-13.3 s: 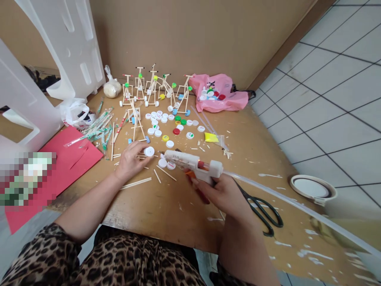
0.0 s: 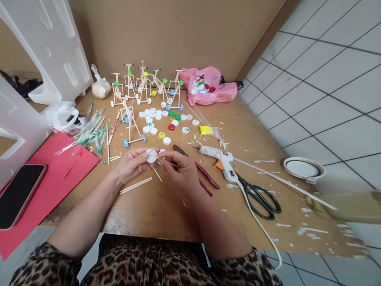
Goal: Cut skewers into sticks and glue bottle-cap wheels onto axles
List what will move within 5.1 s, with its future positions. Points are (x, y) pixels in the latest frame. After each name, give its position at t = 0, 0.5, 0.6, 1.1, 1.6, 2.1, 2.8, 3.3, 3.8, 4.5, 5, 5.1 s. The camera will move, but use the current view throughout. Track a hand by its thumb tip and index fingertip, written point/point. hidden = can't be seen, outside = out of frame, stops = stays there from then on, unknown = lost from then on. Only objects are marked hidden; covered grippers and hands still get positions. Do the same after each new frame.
left hand: (151, 154)/(158, 152) (152, 160)/(157, 155) (152, 161)/(157, 155) (155, 163)/(159, 157) (159, 166)/(159, 154) (161, 167)/(162, 152) (161, 165)/(162, 153) (150, 157)/(158, 153) (153, 163)/(158, 156) (160, 169)/(162, 156) (160, 165)/(160, 150) (160, 165)/(160, 149)
right hand: (159, 158)/(153, 158) (158, 164)/(149, 161) (157, 164)/(148, 161) (157, 165)/(148, 161) (157, 162)/(149, 162) (158, 161)/(150, 159) (161, 162)/(149, 160) (157, 162)/(152, 160) (158, 166)/(148, 162) (160, 164)/(151, 163) (158, 158)/(152, 158) (158, 157)/(154, 158)

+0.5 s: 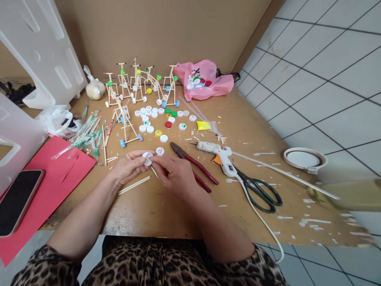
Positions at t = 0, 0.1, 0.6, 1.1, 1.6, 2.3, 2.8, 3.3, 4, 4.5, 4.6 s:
left hand: (147, 159)/(152, 154) (147, 160)/(152, 154) (150, 162)/(155, 155) (155, 165)/(154, 153) (157, 165)/(158, 151) (157, 163)/(158, 152) (144, 156)/(153, 152) (148, 162)/(153, 154) (156, 168)/(157, 155) (155, 164)/(156, 148) (155, 164)/(156, 148)

